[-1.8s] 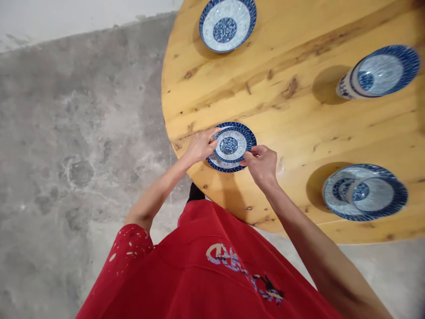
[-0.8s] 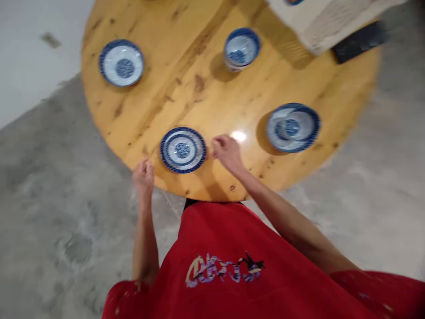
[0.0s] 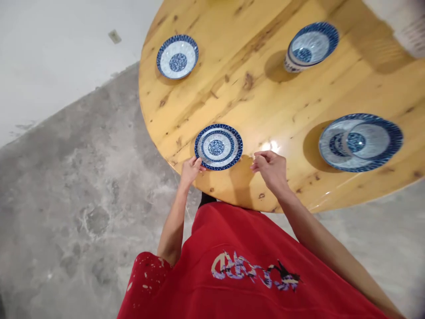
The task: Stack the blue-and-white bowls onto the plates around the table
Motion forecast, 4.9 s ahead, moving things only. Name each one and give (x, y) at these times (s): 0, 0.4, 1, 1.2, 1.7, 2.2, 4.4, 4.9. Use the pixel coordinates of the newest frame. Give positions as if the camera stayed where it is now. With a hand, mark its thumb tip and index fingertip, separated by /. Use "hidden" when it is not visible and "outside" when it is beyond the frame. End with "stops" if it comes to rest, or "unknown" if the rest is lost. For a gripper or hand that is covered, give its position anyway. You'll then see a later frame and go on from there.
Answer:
blue-and-white bowl: (312, 44) (312, 44) (312, 44) (312, 44) (312, 44) (312, 44) (307, 125) (306, 178)
left hand: (202, 158)/(201, 166) (201, 157)/(201, 163) (202, 155)/(202, 159) (201, 154)/(203, 157) (202, 152)/(202, 157) (201, 150)/(201, 156) (290, 130)/(286, 135) (281, 181)/(274, 178)
right hand: (256, 157)/(254, 156) (255, 159)/(253, 159) (257, 162)/(254, 161) (257, 163)/(253, 162) (257, 167)/(254, 166) (262, 160)/(259, 159) (321, 134)/(318, 129) unknown

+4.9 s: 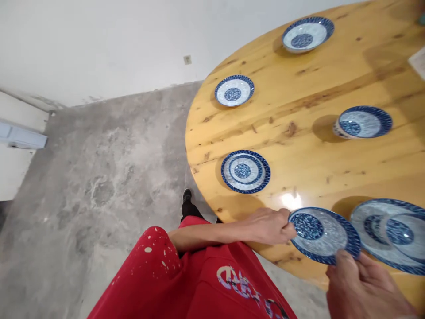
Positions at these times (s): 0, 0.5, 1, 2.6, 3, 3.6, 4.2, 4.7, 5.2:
blue-and-white bowl: (323, 235) (191, 180) (176, 154) (236, 90) (235, 86) (236, 82) (235, 86) stops
blue-and-white bowl: (363, 123) (363, 123) (363, 123) (363, 123) (363, 123) (363, 123) (363, 123) (363, 123) (327, 85)
left hand: (295, 227)/(288, 223) (176, 176)/(179, 179) (164, 151)/(167, 154) (230, 79)/(227, 83) (232, 78)/(227, 83) (236, 74)/(228, 77) (240, 54)/(237, 60) (241, 60)/(239, 69) (250, 66)/(249, 72)

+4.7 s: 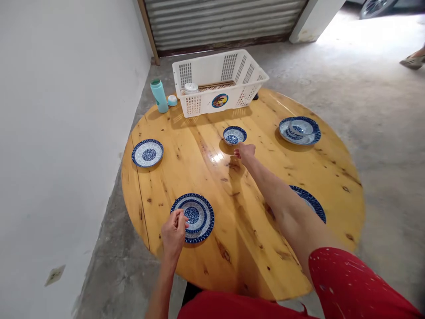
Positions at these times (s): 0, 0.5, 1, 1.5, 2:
blue-and-white bowl: (234, 136) (210, 149) (181, 165) (153, 152) (153, 153)
left hand: (182, 214)/(185, 214) (193, 204)/(196, 204) (168, 167)/(171, 171) (140, 152)/(143, 155) (141, 154)/(144, 155)

